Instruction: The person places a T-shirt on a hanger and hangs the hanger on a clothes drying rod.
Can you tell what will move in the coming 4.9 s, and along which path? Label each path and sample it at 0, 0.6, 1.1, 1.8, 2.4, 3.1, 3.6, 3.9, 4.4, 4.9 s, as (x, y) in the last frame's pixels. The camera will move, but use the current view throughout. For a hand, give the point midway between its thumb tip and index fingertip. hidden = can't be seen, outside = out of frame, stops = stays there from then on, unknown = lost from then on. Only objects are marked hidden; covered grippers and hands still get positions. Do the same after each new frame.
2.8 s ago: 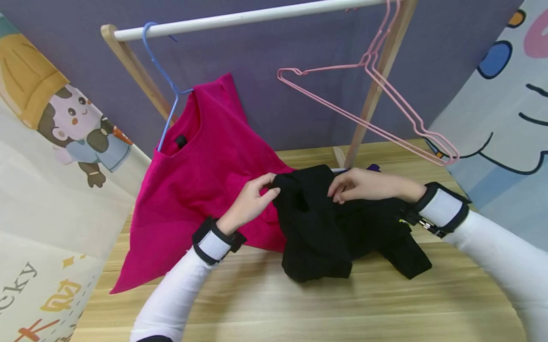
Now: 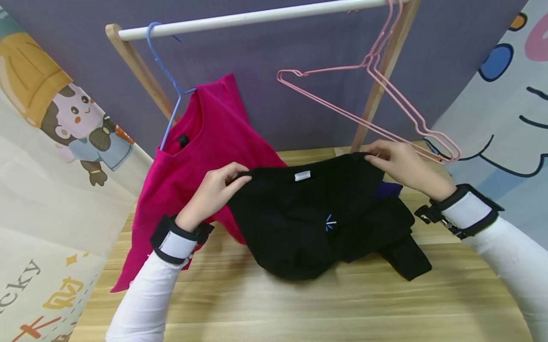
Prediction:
black T-shirt: (317, 215) (322, 223) (322, 227) stops
pink wire hanger: (370, 95) (370, 95) (370, 96) (368, 95) (359, 84) (375, 144) (382, 159) (380, 168) (378, 169) (369, 173)
left hand: (251, 178) (259, 181) (262, 186) (263, 191) (263, 193) (258, 189) (257, 190) (258, 188) (260, 197) (260, 197)
right hand: (370, 154) (399, 122) (414, 107) (415, 101) (405, 93) (422, 141) (429, 157) (429, 163) (424, 163) (412, 168)

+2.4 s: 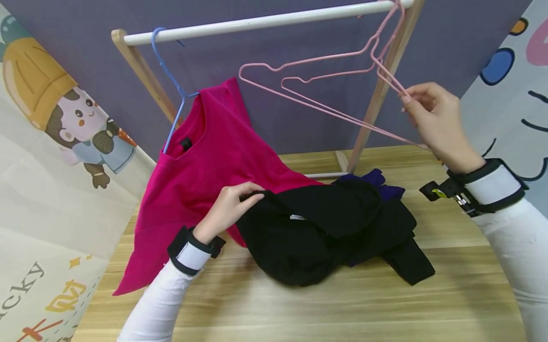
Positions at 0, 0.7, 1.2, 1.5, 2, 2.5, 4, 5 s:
pink wire hanger: (361, 87) (377, 147) (384, 162) (382, 171) (380, 173) (371, 176) (335, 176) (310, 179)
left hand: (265, 196) (260, 192) (260, 192) (260, 191) (263, 199) (263, 200) (285, 187) (296, 176)
right hand: (407, 97) (424, 145) (431, 160) (431, 166) (426, 167) (415, 171) (377, 174) (345, 179)

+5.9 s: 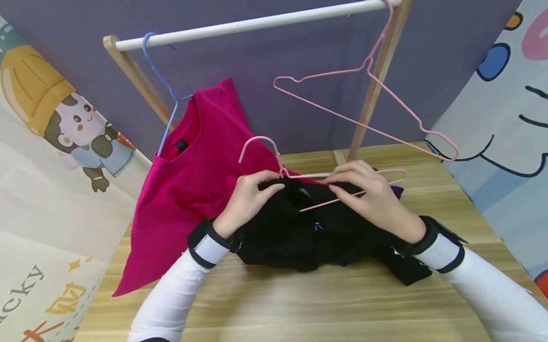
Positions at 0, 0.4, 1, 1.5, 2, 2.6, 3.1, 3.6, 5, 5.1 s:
black T-shirt: (317, 230) (309, 232) (311, 232) (315, 232) (316, 232) (320, 234) (321, 232) (329, 225) stops
pink wire hanger: (295, 182) (290, 185) (281, 191) (274, 191) (269, 195) (273, 202) (279, 205) (292, 193) (292, 190) (296, 186)
left hand: (284, 182) (280, 186) (272, 193) (263, 194) (258, 200) (266, 212) (273, 214) (286, 199) (285, 196) (281, 195)
right hand: (330, 188) (314, 236) (330, 221) (353, 218) (386, 203) (396, 194) (388, 182) (375, 197) (369, 188) (374, 186)

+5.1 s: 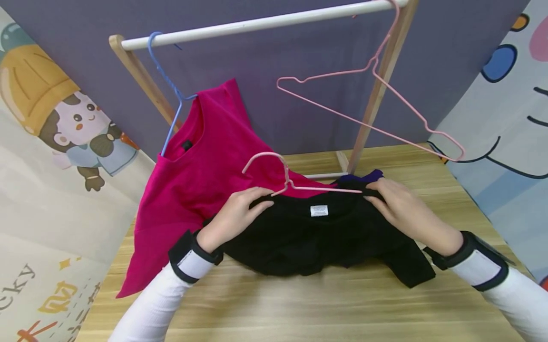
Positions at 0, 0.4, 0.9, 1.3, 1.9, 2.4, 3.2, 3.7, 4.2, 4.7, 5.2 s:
black T-shirt: (320, 234) (319, 232) (318, 231) (318, 231) (318, 231) (318, 240) (323, 261) (324, 254) (322, 224) (320, 204) (309, 199)
pink wire hanger: (291, 193) (297, 185) (301, 179) (300, 175) (302, 173) (310, 186) (296, 193) (292, 180) (293, 133) (294, 92) (266, 73)
left hand: (276, 201) (265, 201) (253, 206) (248, 209) (242, 215) (244, 207) (253, 183) (247, 172) (245, 177) (245, 183) (242, 187)
right hand: (370, 195) (380, 190) (382, 186) (382, 181) (382, 182) (390, 217) (382, 276) (374, 268) (361, 235) (342, 181) (303, 150)

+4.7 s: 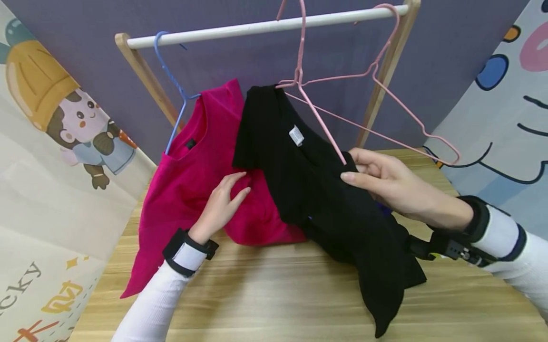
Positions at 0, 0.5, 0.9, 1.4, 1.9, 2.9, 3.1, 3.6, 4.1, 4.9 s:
black T-shirt: (325, 199) (310, 196) (304, 207) (294, 220) (313, 192) (263, 209) (264, 208) (266, 192) (267, 187) (259, 181)
pink wire hanger: (301, 93) (273, 75) (255, 76) (241, 84) (244, 87) (233, 95) stops
purple T-shirt: (384, 207) (384, 207) (384, 207) (384, 207) (384, 207) (384, 207) (384, 207) (384, 207) (384, 207) (350, 198)
left hand: (248, 182) (245, 185) (241, 187) (237, 190) (240, 190) (226, 199) (246, 211) (257, 217) (249, 212) (224, 206)
right hand: (347, 178) (310, 148) (283, 139) (256, 147) (253, 160) (228, 170) (231, 170) (282, 176) (332, 201) (351, 202)

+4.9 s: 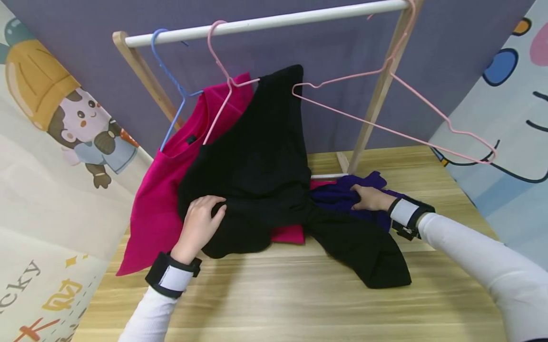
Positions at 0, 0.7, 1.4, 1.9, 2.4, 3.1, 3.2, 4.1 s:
purple T-shirt: (353, 197) (351, 200) (351, 167) (331, 184) (318, 192) (337, 193) (340, 194) hidden
left hand: (226, 204) (226, 203) (228, 203) (250, 202) (301, 209) (277, 188) (275, 185) (293, 189)
right hand: (354, 200) (359, 200) (385, 127) (362, 134) (350, 148) (372, 158) (374, 161) (329, 193)

